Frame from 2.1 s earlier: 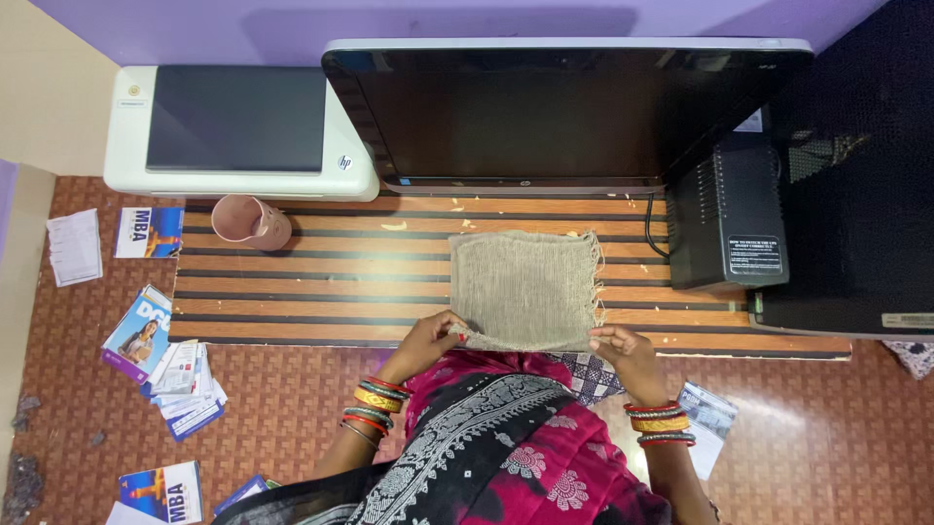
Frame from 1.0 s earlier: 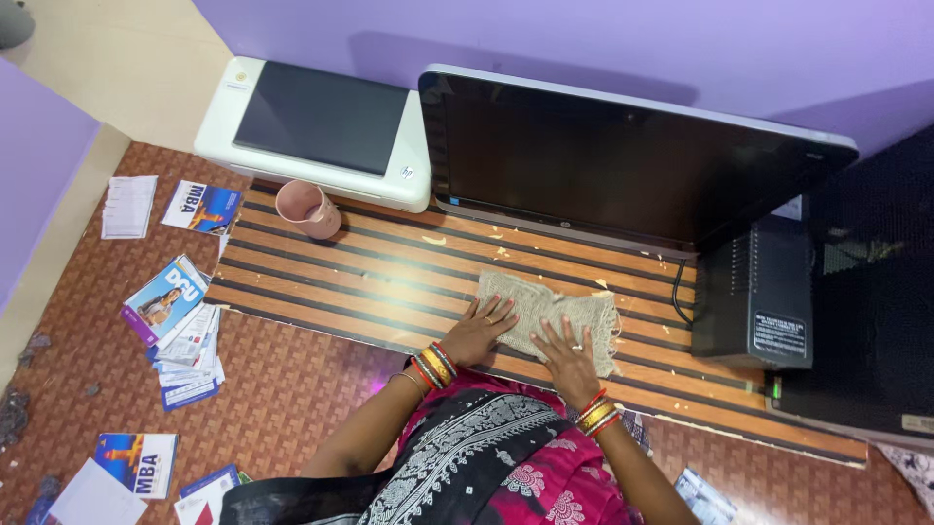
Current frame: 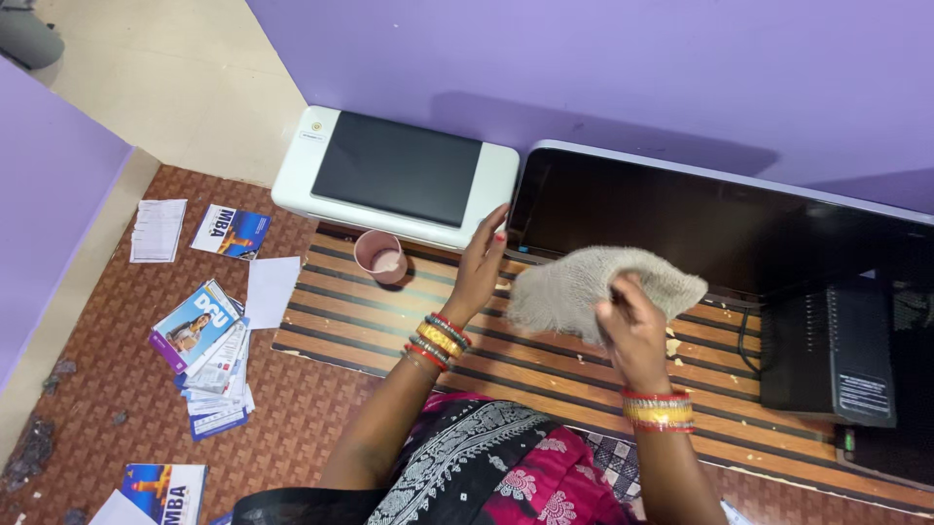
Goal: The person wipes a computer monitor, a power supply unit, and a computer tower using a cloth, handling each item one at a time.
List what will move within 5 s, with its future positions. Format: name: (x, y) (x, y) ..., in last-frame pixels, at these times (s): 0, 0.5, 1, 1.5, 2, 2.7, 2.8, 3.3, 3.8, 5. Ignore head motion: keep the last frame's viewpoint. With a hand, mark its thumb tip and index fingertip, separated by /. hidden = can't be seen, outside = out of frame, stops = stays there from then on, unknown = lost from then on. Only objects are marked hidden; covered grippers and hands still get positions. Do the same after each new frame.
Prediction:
beige woven cloth: (601, 289) (567, 214) (589, 170) (573, 180) (675, 210) (748, 182) (719, 165) (640, 150) (796, 174) (869, 184)
left hand: (503, 236)/(506, 206) (498, 166)/(518, 146) (498, 155)/(523, 140) (498, 159)/(518, 138) (530, 166)/(533, 126) (526, 149)/(546, 123) (520, 150)/(542, 120) (542, 157)/(517, 119) (638, 165)/(622, 122) (802, 186)/(772, 137)
right hand: (598, 301)/(594, 277) (534, 219)/(536, 206) (533, 175)/(546, 154) (527, 184)/(526, 163) (632, 210)/(657, 193) (695, 173)/(723, 151) (653, 165)/(692, 140) (559, 162)/(576, 119) (696, 160)/(733, 134) (754, 182)/(783, 145)

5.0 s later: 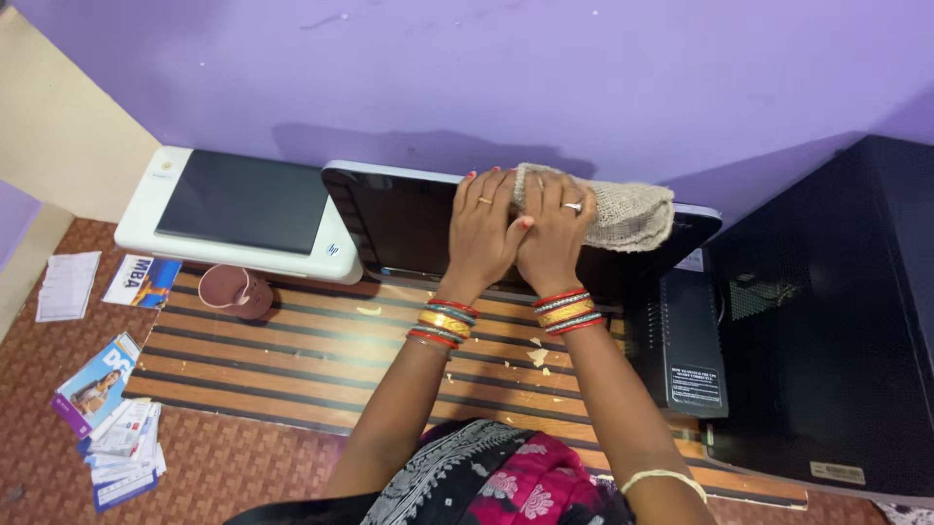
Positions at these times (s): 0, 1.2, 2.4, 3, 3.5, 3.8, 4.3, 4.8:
beige woven cloth: (606, 209) (592, 253) (414, 263) (418, 259) (549, 300) (492, 295) (536, 285) (439, 266)
left hand: (532, 215)/(514, 171) (536, 229)/(519, 180) (318, 215)/(335, 195) (326, 226)/(338, 204) (471, 216)/(467, 166) (470, 214)/(461, 169) (456, 212)/(451, 174) (402, 185)/(391, 151)
right hand: (518, 212)/(532, 178) (523, 246)/(554, 228) (378, 281)/(368, 248) (386, 257)/(382, 234) (522, 302)/(545, 281) (419, 295)/(428, 274) (496, 288)/(501, 284) (414, 265)/(407, 242)

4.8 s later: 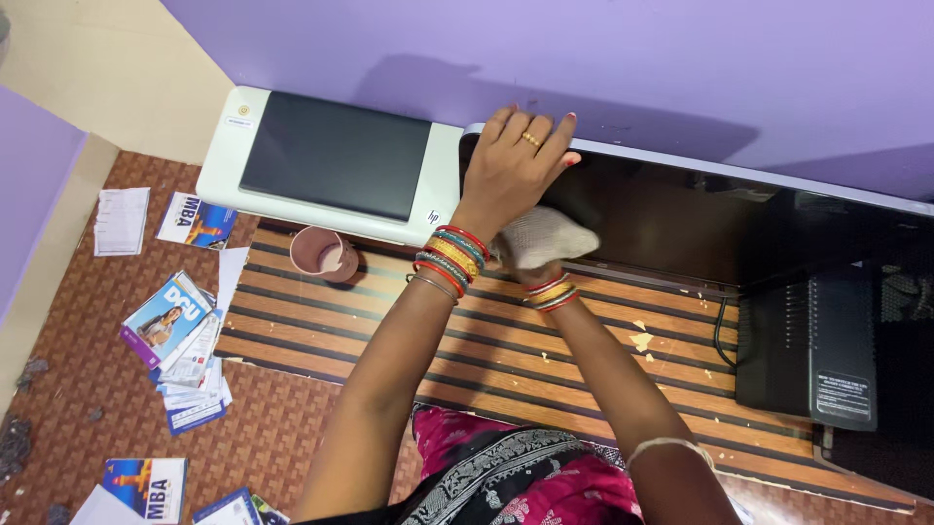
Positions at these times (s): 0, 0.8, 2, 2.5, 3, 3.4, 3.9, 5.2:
beige woven cloth: (546, 236) (607, 207) (726, 301) (569, 267) (713, 267) (610, 216) (786, 247) (822, 250)
left hand: (580, 156)/(574, 112) (569, 142)/(560, 116) (571, 144)/(564, 123) (571, 149)/(564, 127) (574, 146)/(566, 125) (596, 151)/(591, 125) (765, 179)/(749, 150) (752, 189)/(750, 152)
right hand: (515, 233)/(512, 207) (542, 202)/(563, 176) (686, 312)/(677, 279) (557, 293)/(538, 266) (668, 258)/(695, 240) (570, 222)/(562, 191) (769, 225)/(811, 212) (737, 218)/(817, 217)

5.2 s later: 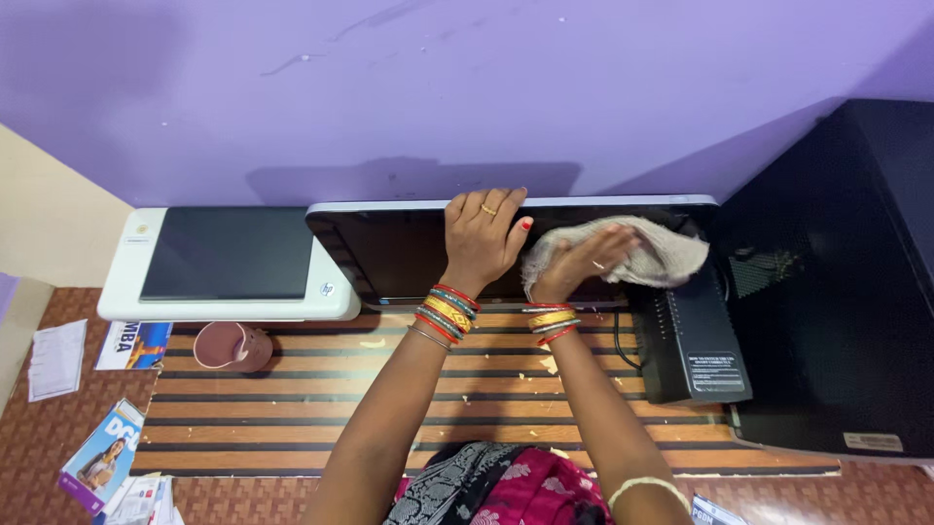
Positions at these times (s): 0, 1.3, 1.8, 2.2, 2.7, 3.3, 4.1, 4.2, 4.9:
beige woven cloth: (628, 252) (597, 309) (699, 244) (663, 267) (617, 207) (614, 215) (624, 216) (629, 217) (564, 217)
left hand: (530, 216)/(521, 189) (536, 212)/(528, 187) (537, 211)/(526, 187) (534, 211)/(523, 188) (535, 235)/(519, 182) (469, 229)/(458, 190) (467, 215)/(456, 194) stops
right hand: (561, 240)/(617, 227) (612, 287)/(639, 292) (708, 225)/(733, 223) (670, 255)/(693, 251) (526, 215)/(548, 184) (578, 202)/(594, 186) (583, 216)/(594, 195) (584, 211)/(605, 190) (552, 226)/(538, 196)

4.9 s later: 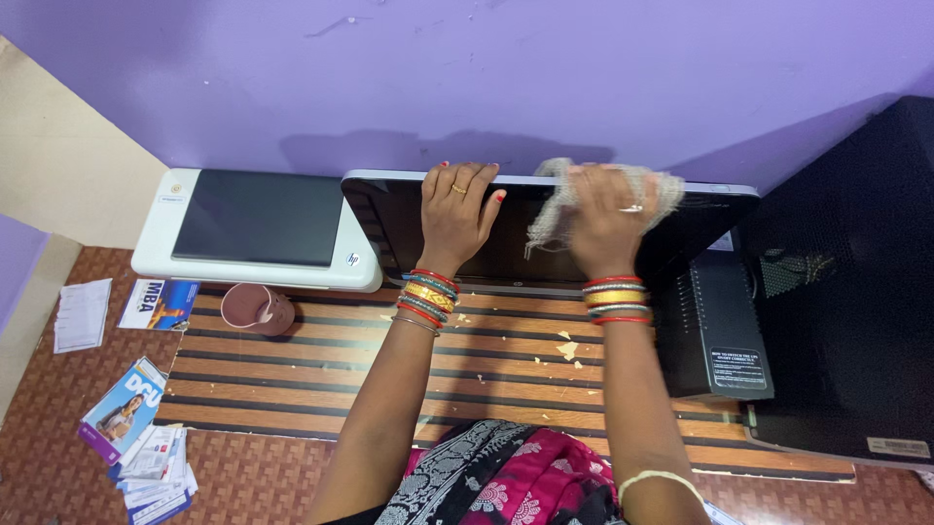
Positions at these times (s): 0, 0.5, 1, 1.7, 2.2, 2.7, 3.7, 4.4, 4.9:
beige woven cloth: (601, 195) (605, 195) (628, 200) (567, 190) (725, 205) (560, 187) (559, 193) (700, 217) (633, 193)
right hand: (587, 205)/(577, 172) (545, 193)/(567, 170) (601, 200)/(606, 170) (518, 202)/(516, 167) (682, 194)/(695, 174) (515, 195)/(509, 167) (518, 193)/(511, 164) (714, 212)/(763, 186) (562, 197)/(568, 168)

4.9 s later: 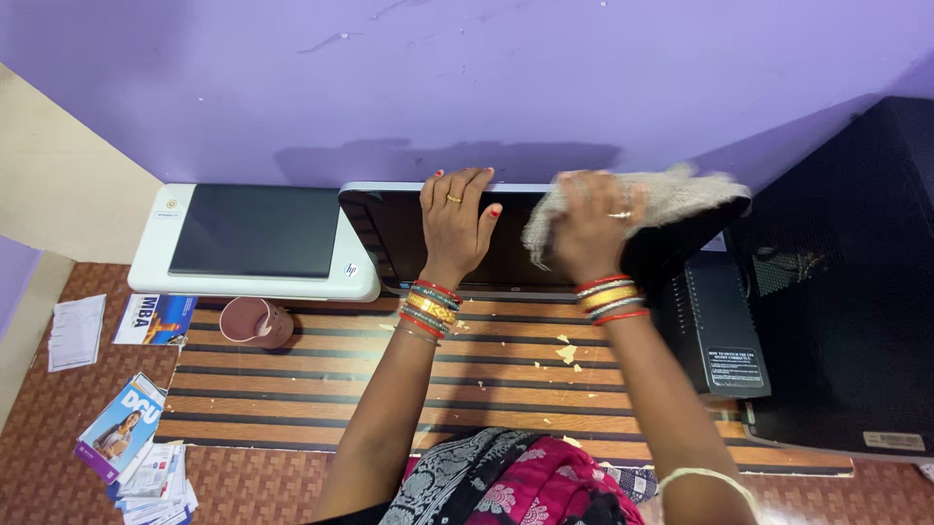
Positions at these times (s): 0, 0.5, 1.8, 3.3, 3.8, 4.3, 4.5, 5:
beige woven cloth: (630, 201) (427, 190) (510, 195) (582, 250) (453, 280) (594, 312) (600, 294) (539, 255)
left hand: (499, 202)/(488, 171) (358, 208)/(341, 166) (433, 213)/(423, 173) (449, 202)/(423, 169) stops
right hand: (561, 205)/(567, 177) (356, 204)/(348, 166) (425, 236)/(425, 210) (524, 255)/(538, 230) (424, 281)/(424, 269) (567, 295)/(582, 275) (560, 287)/(582, 270) (524, 244)/(553, 217)

